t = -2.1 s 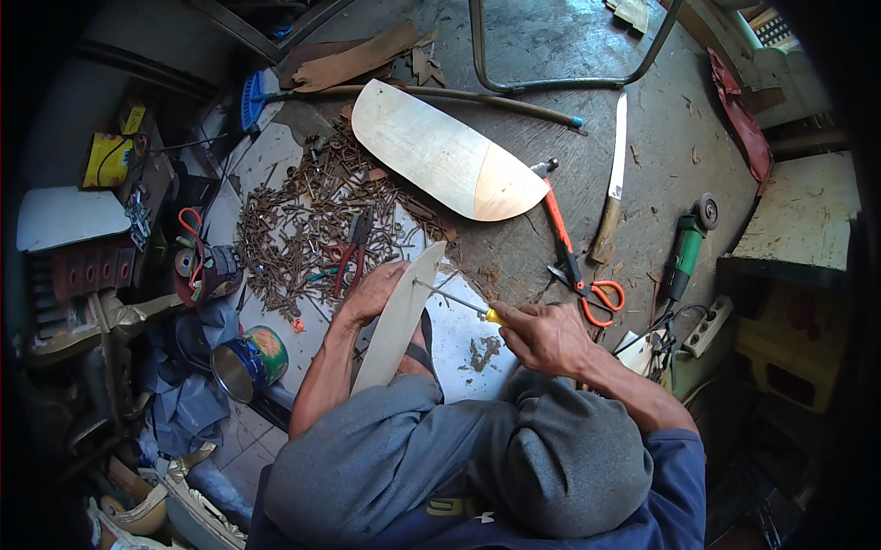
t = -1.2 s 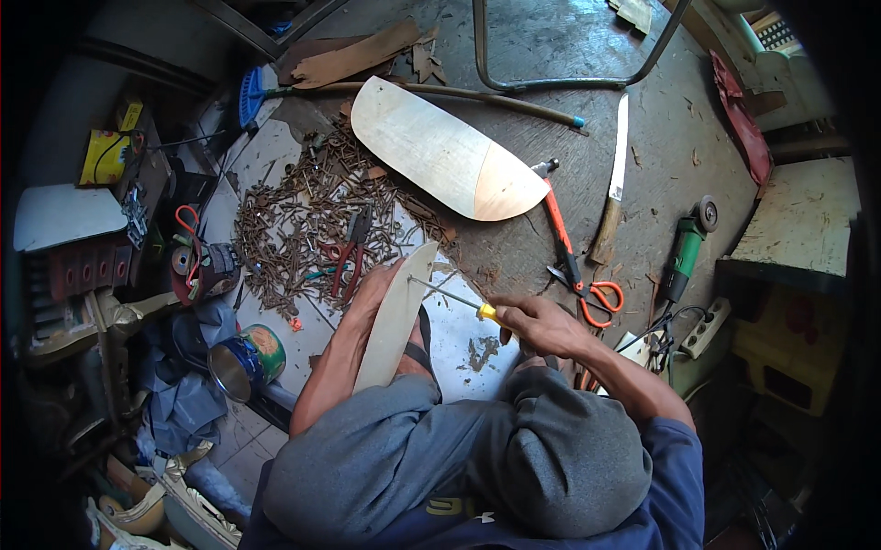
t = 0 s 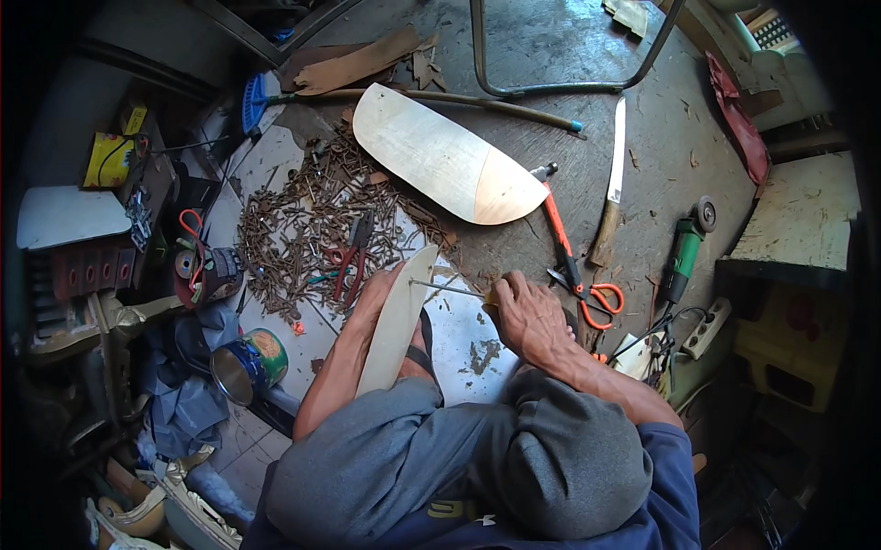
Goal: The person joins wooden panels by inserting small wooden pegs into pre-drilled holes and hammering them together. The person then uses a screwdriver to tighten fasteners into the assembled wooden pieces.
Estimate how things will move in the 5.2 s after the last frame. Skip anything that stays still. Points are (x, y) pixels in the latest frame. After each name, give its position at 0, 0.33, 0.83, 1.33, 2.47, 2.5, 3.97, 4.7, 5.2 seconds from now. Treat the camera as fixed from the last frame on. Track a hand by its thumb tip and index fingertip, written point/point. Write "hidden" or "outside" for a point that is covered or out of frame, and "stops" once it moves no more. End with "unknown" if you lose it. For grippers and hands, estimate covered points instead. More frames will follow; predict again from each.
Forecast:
curved plywood panel with metal inserts: (395, 320) (394, 320) (399, 323) (399, 325) (451, 193) (473, 220) (444, 164) (436, 294) (433, 293)
curved plywood panel with orange-brown end: (442, 157) (442, 157) (442, 157) (442, 157) (442, 157) (442, 157) hidden hidden (314, 269)
yellow-handled screwdriver: (482, 297) (477, 296) (539, 305) (456, 296) (541, 291) (536, 290) (530, 252) (549, 322) (547, 326)
left hand: (406, 262)/(416, 279) (399, 263)/(417, 275) (410, 263)/(416, 287) (395, 281)/(411, 292) (400, 248)/(378, 243) (436, 277)/(410, 269) (379, 168)/(376, 180) (385, 336)/(389, 338) (325, 281)/(323, 284)
right hand: (498, 308)/(502, 297) (483, 305)/(488, 294) (464, 300)/(471, 295) (444, 311)/(450, 295) (564, 211)/(496, 218) (575, 208)/(497, 213) (548, 210)/(540, 206) (541, 276)/(545, 267) (553, 273)/(553, 268)

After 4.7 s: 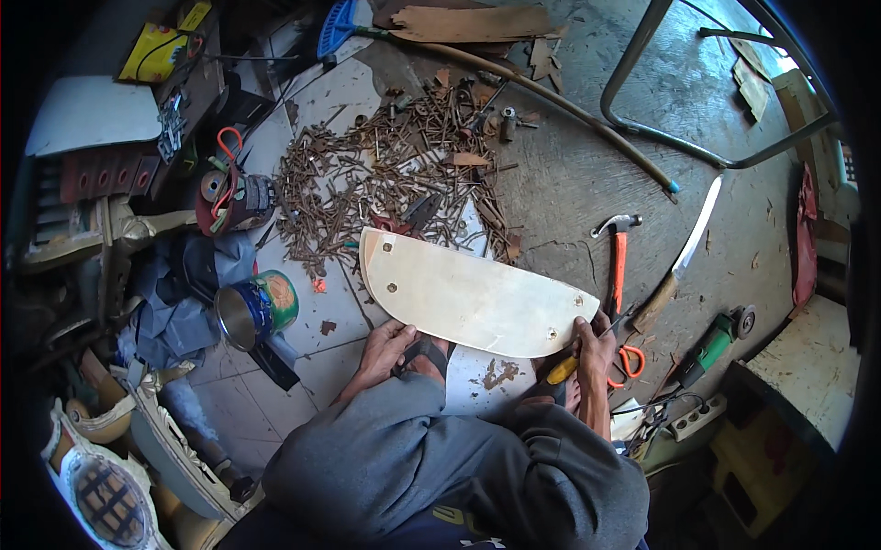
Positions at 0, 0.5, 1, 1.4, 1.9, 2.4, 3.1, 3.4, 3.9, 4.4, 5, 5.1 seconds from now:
curved plywood panel with metal inserts: (475, 298) (475, 300) (464, 248) (510, 295) (514, 317) (531, 333) (536, 335) (543, 337) (551, 337) (535, 333) (532, 328) (529, 328)
curved plywood panel with orange-brown end: hidden (363, 244) (442, 309) stops
yellow-handled screwdriver: (571, 363) (569, 369) (599, 335) (578, 268) (623, 318) (629, 326) (587, 289) (678, 319) (674, 316) (611, 261) (597, 282) (594, 286)
left hand: (409, 323)/(411, 324) (364, 249)/(360, 249) (380, 199)/(384, 183) (479, 227)/(478, 216) (505, 267)/(510, 233) (520, 297)/(535, 279) (535, 303)/(533, 286) (543, 296)/(545, 282) (555, 302)/(559, 284) (539, 295)/(548, 274) (531, 286)/(543, 269) (525, 285)/(537, 266)
right hand: (581, 318)/(588, 308) (596, 322)/(597, 315) (597, 366)/(594, 343) (604, 319)/(598, 271) (602, 310)/(585, 267) (600, 308)/(586, 279) (604, 300)/(592, 288) (598, 298)/(594, 271) (596, 293)/(601, 284) (577, 284)/(588, 265) (589, 305)/(591, 292) (582, 307)/(583, 293)

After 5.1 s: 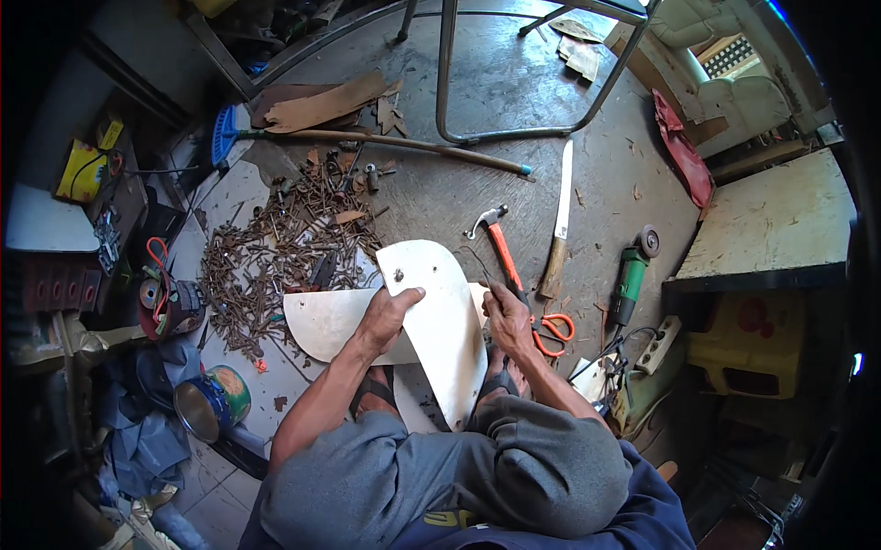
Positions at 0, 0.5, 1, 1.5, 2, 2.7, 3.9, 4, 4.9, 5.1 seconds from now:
curved plywood panel with metal inserts: (442, 329) (445, 330) (452, 332) (446, 323) (456, 325) (459, 326) (465, 338) (462, 340) (469, 345) (468, 345)
yellow-handled screwdriver: (487, 276) (545, 304) (550, 290) (472, 251) (485, 299) (488, 289) (495, 277) (521, 297) (510, 281) (529, 296)
left hand: (420, 293)/(428, 278) (427, 298)/(435, 276) (432, 309)/(439, 289) (426, 286)/(431, 271) (441, 275)/(437, 261) (447, 276)/(443, 263) (468, 274)/(458, 278) (468, 274)/(459, 275) (473, 274)/(469, 271) (477, 274)/(470, 274)
right hand: (484, 297)/(481, 287) (466, 283)/(459, 274) (468, 288)/(471, 289) (488, 268)/(488, 273) (498, 316)/(490, 298) (508, 302)/(499, 290) (533, 307)/(507, 271) (525, 305)/(504, 279) (549, 304)/(521, 275) (540, 305)/(525, 288)

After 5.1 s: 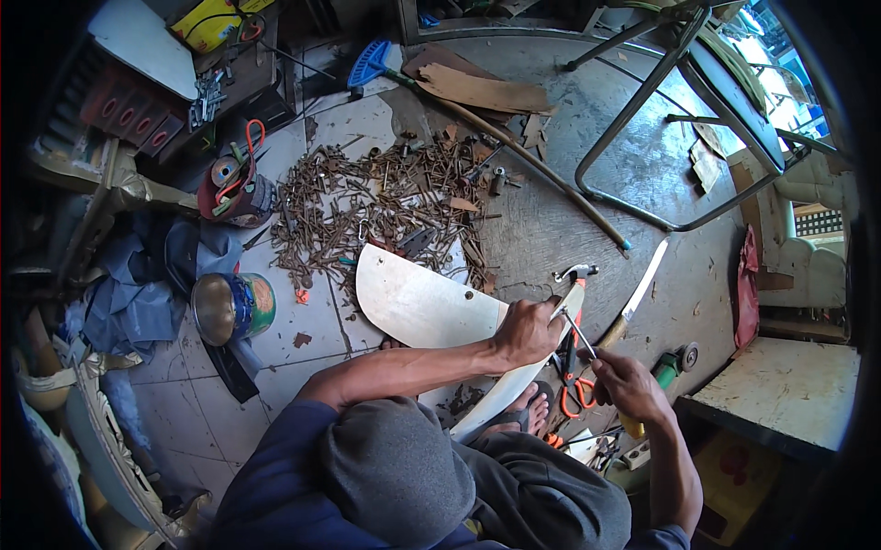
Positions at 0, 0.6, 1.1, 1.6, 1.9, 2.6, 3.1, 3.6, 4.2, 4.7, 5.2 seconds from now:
curved plywood panel with metal inserts: (520, 374) (523, 370) (524, 370) (528, 374) (528, 374) (529, 368) (528, 366) (520, 350) (501, 343) (491, 341) (584, 323)
yellow-handled screwdriver: (595, 357) (603, 335) (646, 388) (656, 370) (650, 372) (650, 360) (635, 368) (620, 378) (543, 386) (530, 392) (583, 384)
left hand: (560, 317)/(553, 313) (565, 316)/(555, 314) (566, 311)/(556, 310) (572, 318)/(564, 313) (568, 317)/(561, 310) (568, 313)/(560, 310) (569, 317)/(563, 309) (544, 287)/(539, 278) (490, 244)/(517, 259) (490, 247)/(523, 265) (498, 270)/(499, 292)
right hand: (601, 369)/(594, 349) (605, 343)/(607, 333) (594, 336)/(600, 333) (591, 324)/(598, 328) (585, 321)/(592, 321) (584, 318)/(585, 318) (573, 316)/(580, 309) (583, 316)/(588, 318) (535, 322)/(536, 326) (526, 325)/(521, 326) (638, 315)/(628, 314)

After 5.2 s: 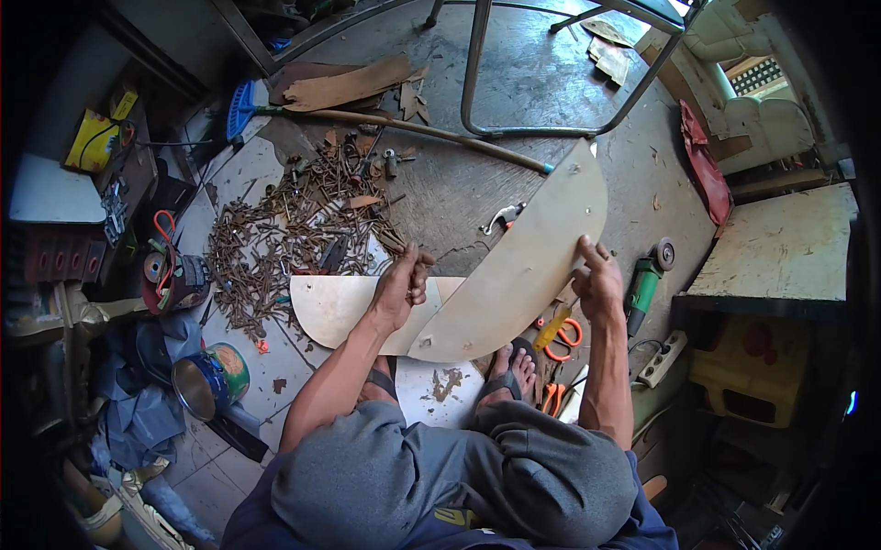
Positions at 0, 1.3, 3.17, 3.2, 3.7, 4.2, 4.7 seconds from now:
curved plywood panel with metal inserts: (527, 264) (392, 316) stops
curved plywood panel with orange-brown end: (361, 309) (445, 286) (280, 301) (281, 300) (275, 296) (266, 295) (269, 291)
yellow-handled screwdriver: (557, 323) (512, 304) stops
left hand: (413, 249)/(426, 269) (294, 313)/(301, 315) (299, 314)/(292, 314) (298, 314)/(292, 314) (297, 312)/(284, 303) (291, 309)/(276, 297) (290, 308)/(281, 298)
right hand: (580, 234)/(572, 237) (451, 374)/(435, 362) (510, 284)/(513, 281) stops

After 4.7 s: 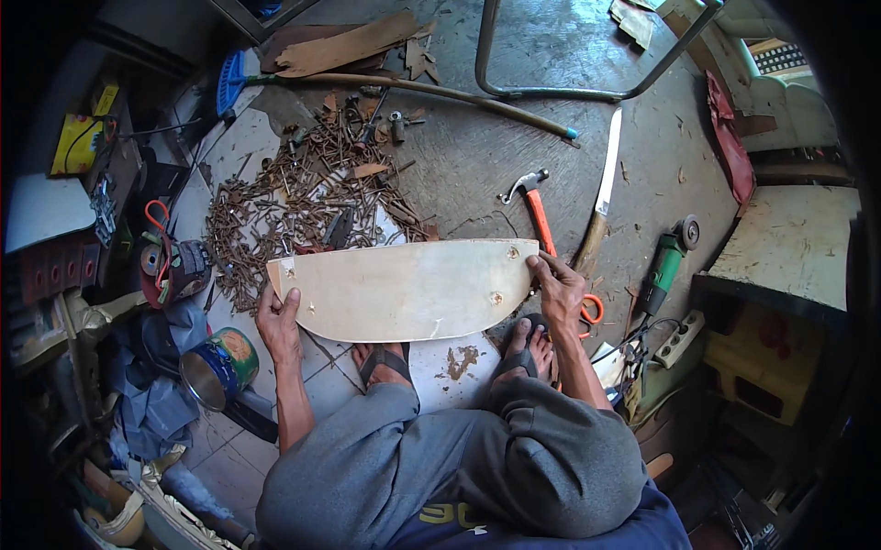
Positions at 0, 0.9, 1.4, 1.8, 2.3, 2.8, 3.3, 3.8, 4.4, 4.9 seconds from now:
curved plywood panel with metal inserts: (406, 289) (395, 247) (394, 243) (396, 244) (393, 242) (391, 258) (391, 250) (393, 248) (393, 251) (398, 257)
curved plywood panel with orange-brown end: (273, 275) (279, 234) (275, 228) (278, 228) (271, 233) (254, 257) (254, 253) (256, 252) (256, 250) (246, 265)
left hand: (296, 289)/(286, 277) (295, 243)/(291, 238) (292, 238)/(285, 230) (296, 238)/(288, 229) (291, 244)/(283, 233) (280, 268)/(270, 252) (277, 265)/(269, 251) (279, 266)/(265, 251) (280, 265)/(264, 251) (269, 276)/(258, 260)
right hand: (534, 259)/(535, 254) (512, 210)/(517, 213) (514, 205)/(518, 209) (518, 207)/(518, 209) (519, 206)/(519, 207) (528, 214)/(531, 204) (545, 210)/(551, 201) (551, 211)/(555, 199) (551, 214)/(555, 203) (535, 215)/(540, 199)

